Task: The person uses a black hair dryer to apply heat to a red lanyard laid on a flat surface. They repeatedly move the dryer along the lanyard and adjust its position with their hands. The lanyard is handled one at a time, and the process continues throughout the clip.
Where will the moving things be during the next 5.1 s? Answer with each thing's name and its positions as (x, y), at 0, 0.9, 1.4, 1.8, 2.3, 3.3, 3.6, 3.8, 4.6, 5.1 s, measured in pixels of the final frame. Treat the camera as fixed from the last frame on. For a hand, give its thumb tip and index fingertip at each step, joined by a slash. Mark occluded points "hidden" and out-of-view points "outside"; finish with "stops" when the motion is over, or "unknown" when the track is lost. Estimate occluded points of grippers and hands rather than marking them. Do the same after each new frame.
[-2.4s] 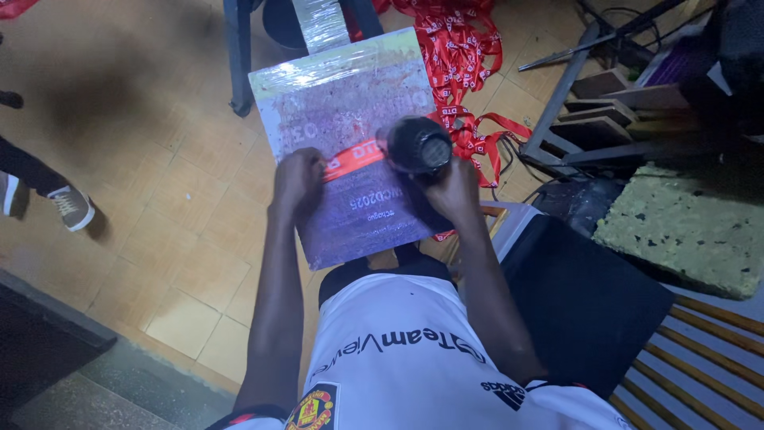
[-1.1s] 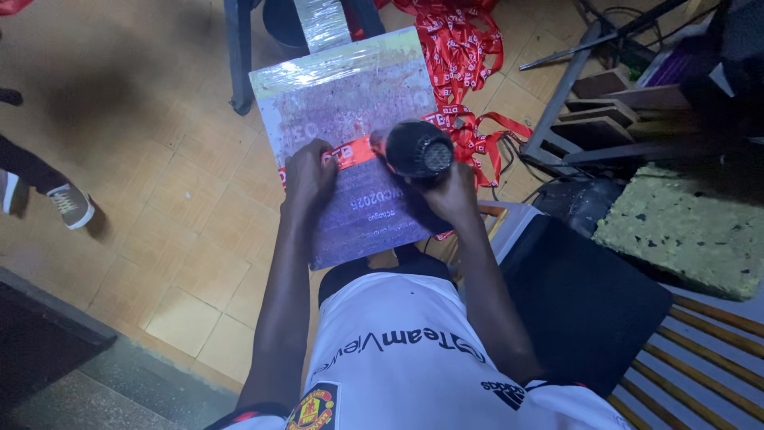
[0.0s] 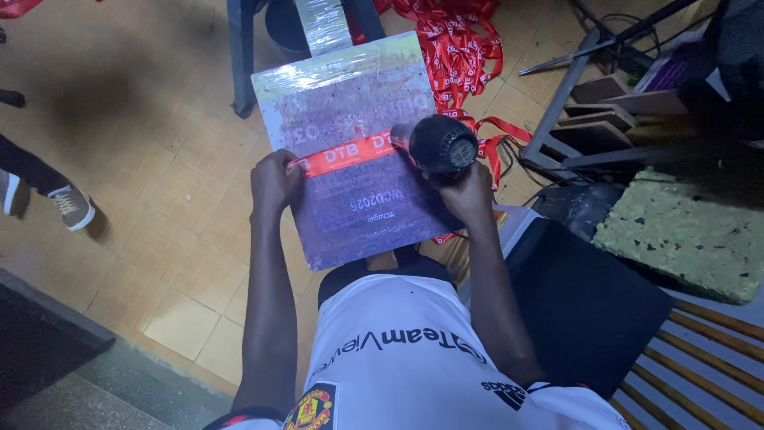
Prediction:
black hair dryer: (439, 146) (426, 153) (432, 153) (403, 160) (435, 143) (427, 153) (437, 152) (411, 163) (432, 160) (438, 152)
left hand: (302, 166)/(298, 165) (317, 159)/(313, 161) (299, 163)/(296, 165) (316, 165)/(314, 165) (312, 165)/(305, 168) (315, 168)/(311, 174) (307, 167)/(302, 172) (313, 162)/(310, 169) (314, 169)/(310, 176) (310, 176)/(306, 178)
right hand: (427, 170)/(446, 160) (417, 181)/(436, 163) (427, 182)/(443, 171) (402, 194)/(411, 174) (423, 171)/(441, 157) (419, 177)/(436, 168) (427, 179)/(444, 172) (407, 193)/(421, 181) (426, 186)/(441, 176) (429, 174)/(445, 166)

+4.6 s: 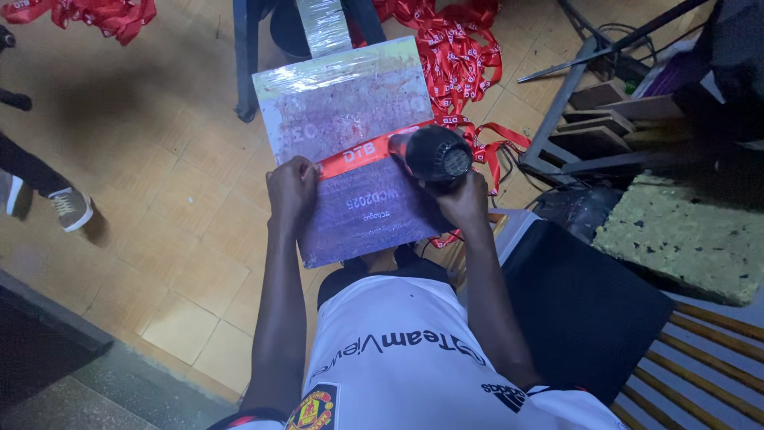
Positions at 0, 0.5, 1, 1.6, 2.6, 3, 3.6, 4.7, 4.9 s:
black hair dryer: (433, 156) (439, 148) (442, 146) (437, 152) (420, 144) (416, 147) (427, 157) (422, 165) (420, 164)
red lanyard with white DTB print: (368, 150) (366, 154) (366, 154) (361, 154) (353, 146) (353, 160) (361, 170) (366, 154) (367, 144)
left hand: (316, 165)/(312, 172) (313, 173)/(308, 174) (300, 172)/(298, 176) (294, 165)/(293, 171) (297, 170)/(300, 178) (287, 171)/(292, 179) (307, 170)/(305, 174) (313, 158)/(316, 155) (309, 156)/(313, 157)
right hand: (427, 182)/(442, 173) (430, 169)/(446, 162) (432, 172)/(446, 161) (429, 178)/(445, 168) (406, 171)/(426, 151) (405, 175)/(423, 154) (415, 183)/(433, 165) (412, 197)/(430, 167) (403, 194)/(424, 161)

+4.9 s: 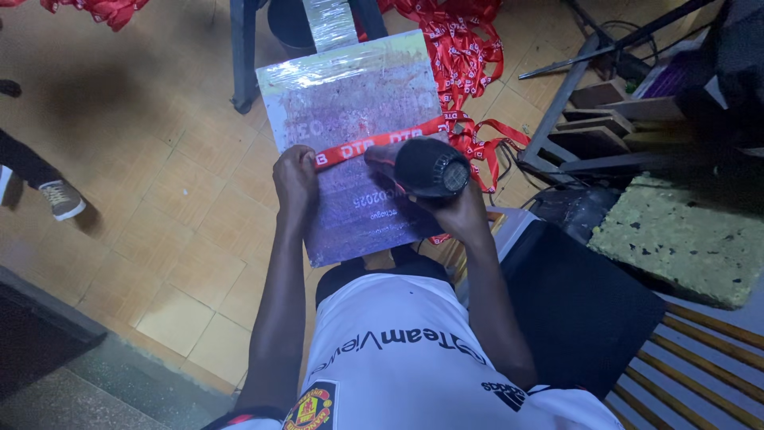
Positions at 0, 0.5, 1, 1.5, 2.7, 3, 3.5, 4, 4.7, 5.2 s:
black hair dryer: (424, 167) (436, 152) (451, 147) (449, 156) (440, 145) (427, 148) (443, 145) (432, 162) (398, 186) (400, 184)
red lanyard with white DTB print: (369, 143) (364, 149) (366, 144) (367, 146) (360, 132) (363, 131) (364, 133) (372, 124) stops
left hand: (309, 155)/(314, 156) (289, 157)/(292, 154) (302, 146)/(302, 151) (313, 150)/(311, 149) (304, 144)/(301, 144) (296, 142)/(294, 141) (304, 155)/(301, 153) (298, 152)/(296, 150) (316, 158)/(311, 156) (321, 154)/(317, 153)
right hand: (406, 198)/(428, 165) (424, 177)/(442, 164) (429, 178)/(447, 151) (422, 181)/(432, 184) (414, 170)/(435, 149) (402, 178)/(427, 148) (414, 168)/(430, 167) (413, 188)/(424, 185) (390, 214)/(394, 205) (403, 213)/(413, 208)

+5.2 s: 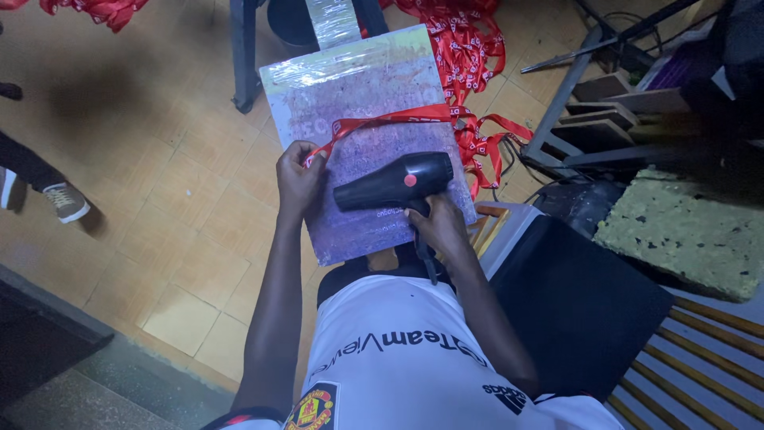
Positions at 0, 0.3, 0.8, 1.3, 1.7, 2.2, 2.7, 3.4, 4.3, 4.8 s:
red lanyard with white DTB print: (375, 121) (374, 118) (361, 123) (353, 142) (365, 140) (360, 140) (362, 132) (370, 118) (368, 126) (367, 129)
left hand: (324, 153)/(319, 152) (327, 153)/(322, 150) (317, 151)/(312, 149) (280, 151)/(279, 149) (341, 144)/(327, 115) (313, 147)/(310, 142) (307, 138)/(303, 135) (314, 134)/(310, 132) (270, 142)/(267, 141) (267, 143)/(265, 142)
right hand: (407, 211)/(417, 206) (414, 200)/(424, 205) (399, 125)/(398, 124) (410, 132)/(408, 129) (395, 128)/(389, 124) (412, 132)/(401, 122) (418, 140)/(421, 132) (436, 119)/(434, 114) (465, 126)/(459, 122) (460, 126)/(456, 123)

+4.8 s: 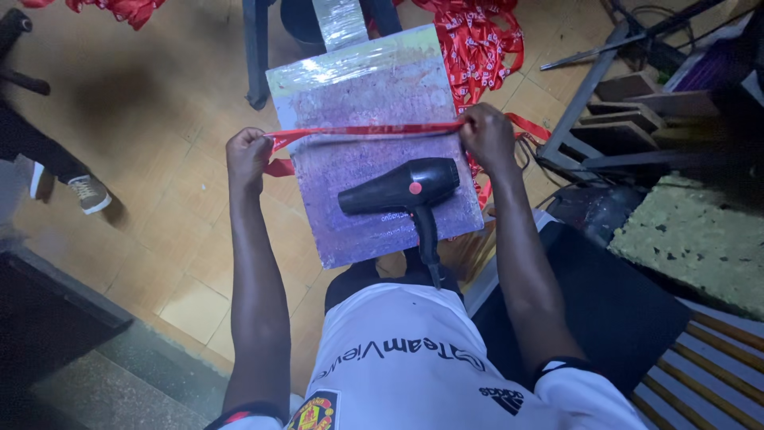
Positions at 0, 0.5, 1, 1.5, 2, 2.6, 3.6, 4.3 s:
black hair dryer: (407, 188) (407, 188) (407, 188) (407, 188) (407, 188) (407, 188) (405, 183) (380, 171)
red lanyard with white DTB print: (368, 129) (376, 119) (368, 135) (371, 140) (376, 146) (379, 154) (382, 148) (318, 172)
left hand: (268, 142)/(267, 140) (262, 141)/(260, 140) (252, 149)/(250, 148) (265, 155)/(263, 155) (285, 162)/(282, 163) (292, 162)/(290, 161) (299, 163)/(304, 172) (296, 162)/(298, 170)
right hand: (464, 126)/(460, 123) (500, 116)/(496, 104) (475, 136)/(470, 127) (493, 120)/(483, 109) (477, 133)/(470, 120) (432, 189)/(447, 202) (388, 214)/(396, 220) (355, 204)/(374, 213)

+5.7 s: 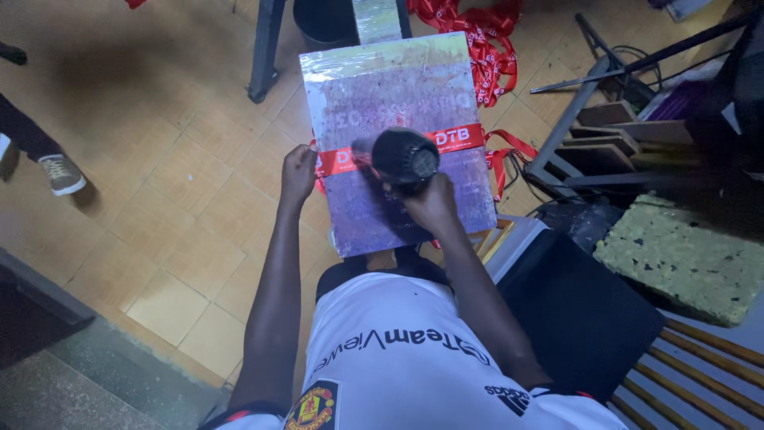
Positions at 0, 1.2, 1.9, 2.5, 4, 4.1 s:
black hair dryer: (401, 159) (441, 158) (451, 151) (468, 147) (466, 159) (462, 160)
red lanyard with white DTB print: (346, 159) (385, 149) (392, 146) (392, 149) (399, 143) (400, 142)
left hand: (314, 148)/(318, 159) (319, 154)/(317, 152) (332, 152)/(325, 148) (325, 155)/(320, 152) (329, 150)/(323, 150) (337, 151)/(332, 149)
right hand: (392, 189)/(407, 183) (433, 182)/(445, 172) (441, 181)/(459, 164) (458, 167)/(478, 161) (457, 184)/(472, 174) (450, 185)/(469, 175)

